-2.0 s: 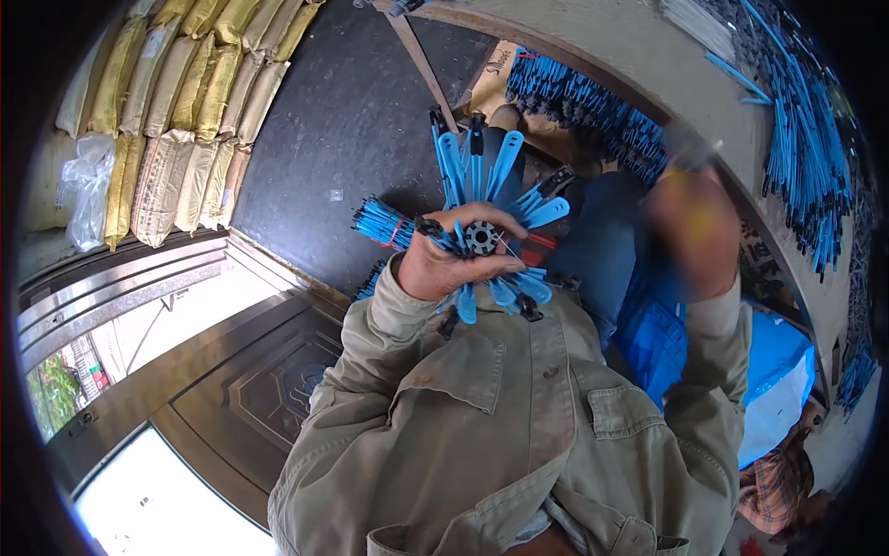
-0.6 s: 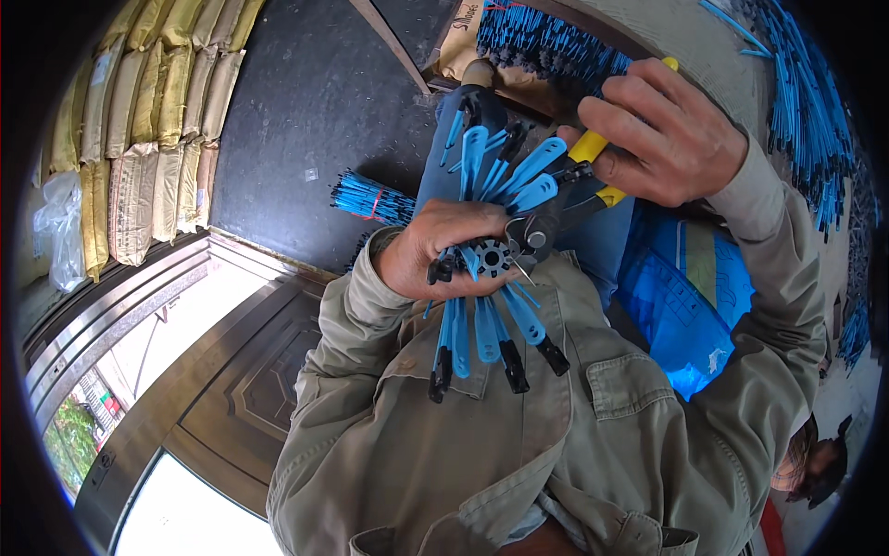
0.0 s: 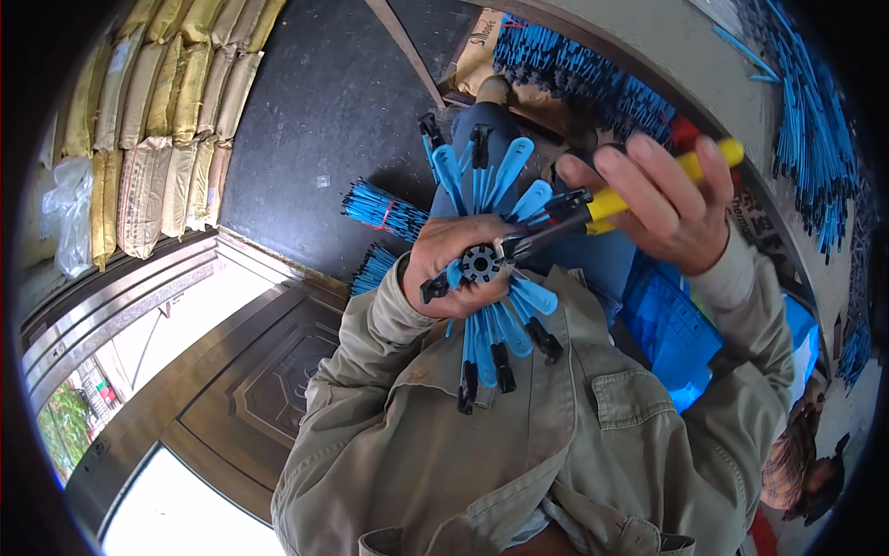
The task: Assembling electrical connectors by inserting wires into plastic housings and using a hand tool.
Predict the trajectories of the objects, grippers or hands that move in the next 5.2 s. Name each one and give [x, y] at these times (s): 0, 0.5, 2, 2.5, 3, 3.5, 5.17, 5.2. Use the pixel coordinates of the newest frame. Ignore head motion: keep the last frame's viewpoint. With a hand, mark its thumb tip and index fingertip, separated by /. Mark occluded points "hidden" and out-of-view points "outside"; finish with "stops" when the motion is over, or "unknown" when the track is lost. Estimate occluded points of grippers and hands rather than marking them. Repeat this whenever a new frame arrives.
yellow-handled cutting pliers: [594, 211] [571, 251] [593, 294] [583, 266] [575, 253] stops
blue rib assembly with round gray hub: [481, 263] [482, 255] [491, 261] [493, 263] [487, 254] [490, 259] [474, 217] [469, 211]
left hand: [501, 268]/[511, 251] [503, 260]/[526, 227] [515, 312]/[543, 242] [532, 307]/[544, 235] [532, 296]/[524, 225] [532, 308]/[531, 231] [495, 287]/[519, 211] [492, 277]/[515, 204]
right hand: [575, 173]/[588, 172] [585, 221]/[586, 208] [628, 296]/[620, 264] [612, 286]/[594, 245] [618, 258]/[597, 230] [599, 254]/[604, 231] [592, 298]/[599, 262] [583, 292]/[591, 255]

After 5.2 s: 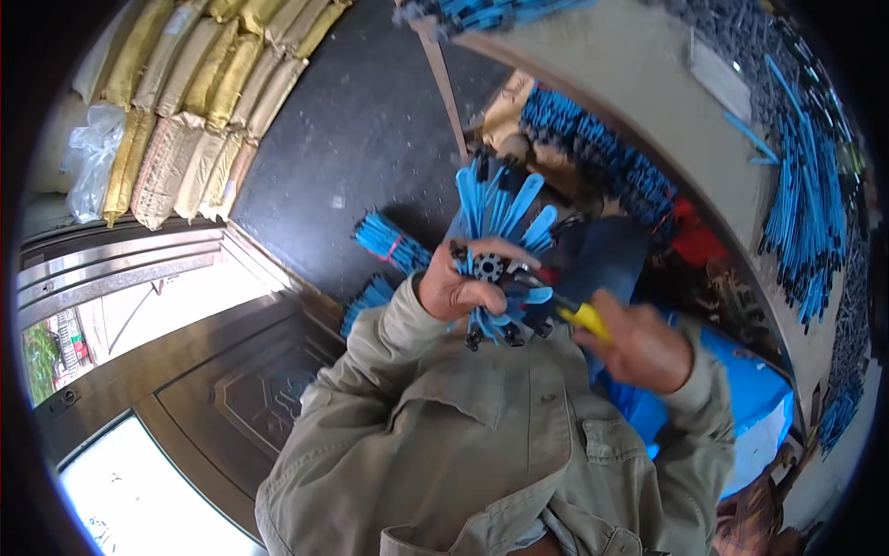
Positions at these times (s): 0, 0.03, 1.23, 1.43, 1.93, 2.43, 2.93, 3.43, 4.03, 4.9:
yellow-handled cutting pliers: [567, 310] [563, 308] [717, 136] [722, 153] stops
bunch of blue ribs with black tips: hidden hidden hidden hidden hidden [752, 168] [698, 153] [731, 170] [612, 203] [637, 183]
right hand: [577, 349]/[587, 319] [570, 344]/[581, 312] [706, 194]/[730, 171] [772, 225]/[785, 218] [776, 173]/[781, 177] [792, 166]/[785, 163] [716, 151]/[726, 153] [734, 180]/[724, 178] [786, 162]/[798, 162] [691, 216]/[699, 208]

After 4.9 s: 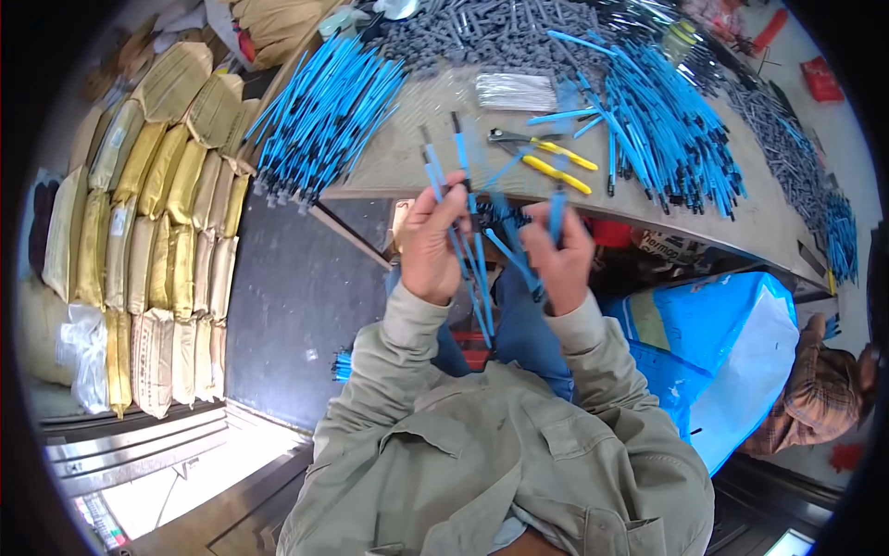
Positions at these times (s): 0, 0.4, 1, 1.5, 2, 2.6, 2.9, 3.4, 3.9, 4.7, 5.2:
bunch of blue ribs with black tips: [463, 236] [445, 240] [390, 264] [435, 241] [455, 279] [436, 242] [468, 261] [460, 261] [464, 271] [473, 227] [454, 264]
left hand: [450, 195]/[456, 180] [444, 204]/[452, 192] [341, 212]/[359, 196] [413, 213]/[415, 200] [429, 238]/[455, 237] [449, 211]/[445, 200] [475, 229]/[464, 224] [448, 218]/[441, 209] [444, 234]/[461, 225] [466, 204]/[473, 189] [437, 221]/[454, 223]
right hand: [525, 227]/[530, 216] [468, 251]/[473, 238] [579, 231]/[565, 220] [504, 248]/[500, 230] [610, 137]/[621, 132] [512, 266]/[521, 252] [500, 277]/[508, 270] [514, 254]/[510, 252] [633, 141]/[641, 148] [547, 264]/[539, 246] [604, 135]/[618, 141]

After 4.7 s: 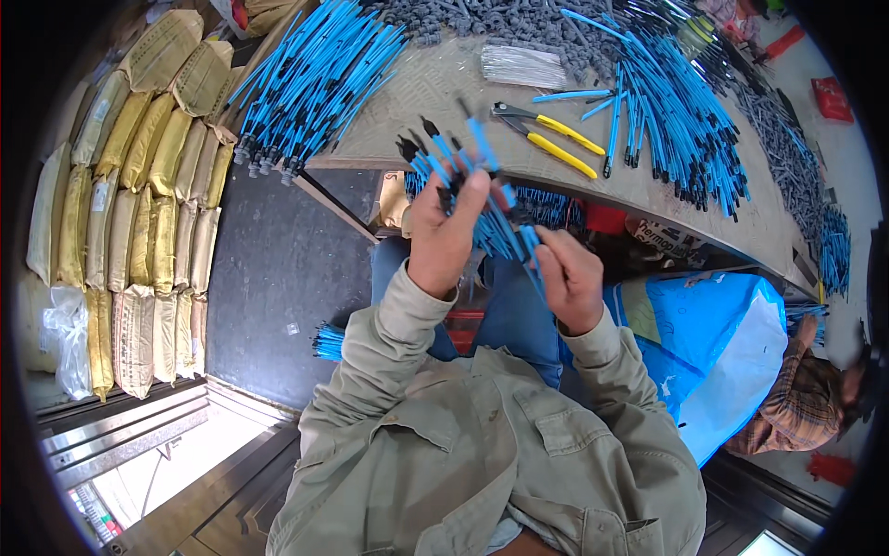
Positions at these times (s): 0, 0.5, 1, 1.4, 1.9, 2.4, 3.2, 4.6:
bunch of blue ribs with black tips: [469, 202] [448, 241] [433, 222] [431, 199] [444, 218] [448, 240] [450, 241] [452, 229]
left hand: [463, 176]/[472, 160] [431, 193]/[450, 196] [430, 179]/[451, 191] [417, 157]/[447, 148] [477, 196]/[456, 178] [408, 214]/[421, 197] [469, 229]/[477, 210] [424, 176]/[430, 166]
right hand: [546, 245]/[539, 226] [609, 116]/[623, 124] [659, 144]/[639, 149] [522, 263]/[505, 286] [492, 278]/[490, 265] [644, 102]/[647, 102] [640, 115]/[646, 102] [656, 102]/[655, 102]

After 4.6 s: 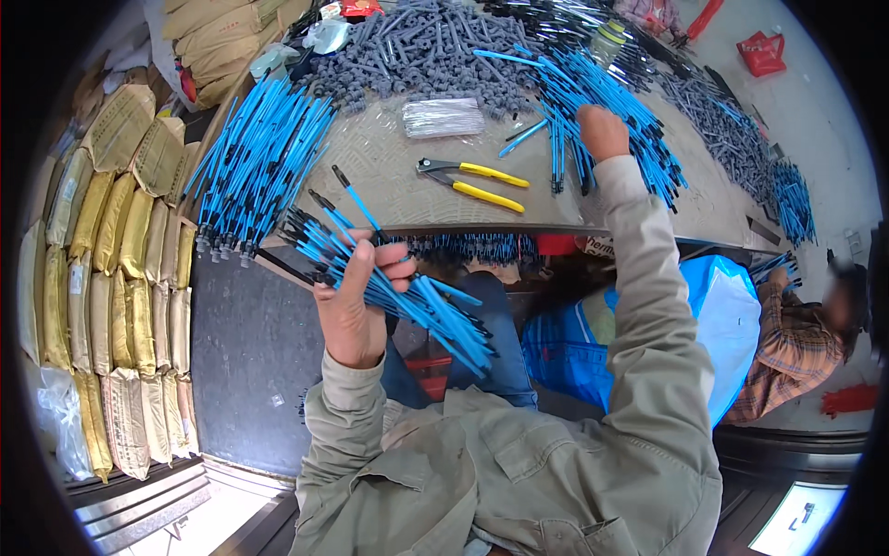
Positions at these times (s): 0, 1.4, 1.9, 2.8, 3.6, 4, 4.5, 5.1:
bunch of blue ribs with black tips: [392, 289] [373, 276] [399, 289] [433, 295] [390, 410] [396, 245] [394, 214] [392, 217]
left hand: [359, 246]/[365, 236] [365, 251]/[377, 244] [435, 304]/[434, 279] [472, 351]/[481, 314] [397, 390]/[425, 398] [414, 274]/[425, 239] [405, 218]/[418, 202] [400, 225]/[414, 210]
right hand: [579, 120]/[578, 120] [437, 277]/[448, 262] [463, 294]/[464, 255] [464, 308]/[392, 301] [486, 334]/[386, 286] [453, 187]/[456, 153] [447, 108]/[450, 106] [449, 155]/[443, 151]

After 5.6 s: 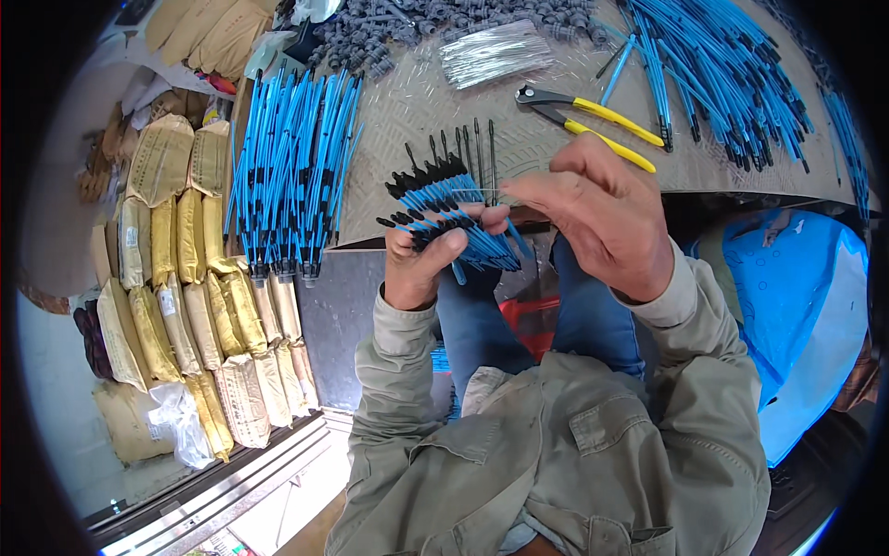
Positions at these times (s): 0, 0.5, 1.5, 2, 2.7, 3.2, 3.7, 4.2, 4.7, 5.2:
thin silver wire: [475, 190] [468, 200] [443, 205] [436, 206] [431, 207] [433, 210] [436, 215] [456, 193] [445, 180] [426, 192]
left hand: [463, 237]/[478, 207] [462, 238]/[477, 205] [462, 230]/[473, 201] [461, 233]/[463, 205] [468, 236]/[466, 209] [476, 243]/[475, 214] [495, 244]/[492, 218] [499, 230]/[504, 214] [488, 222]/[495, 206] [484, 229]/[490, 213]
right hand: [541, 210]/[531, 196] [526, 204]/[519, 185] [513, 205]/[496, 188] [504, 209]/[483, 191] [501, 210]/[480, 189] [489, 207]/[480, 191] [483, 208]/[478, 197] [515, 51]/[513, 50] [497, 38]/[500, 40] [515, 141]/[490, 130]

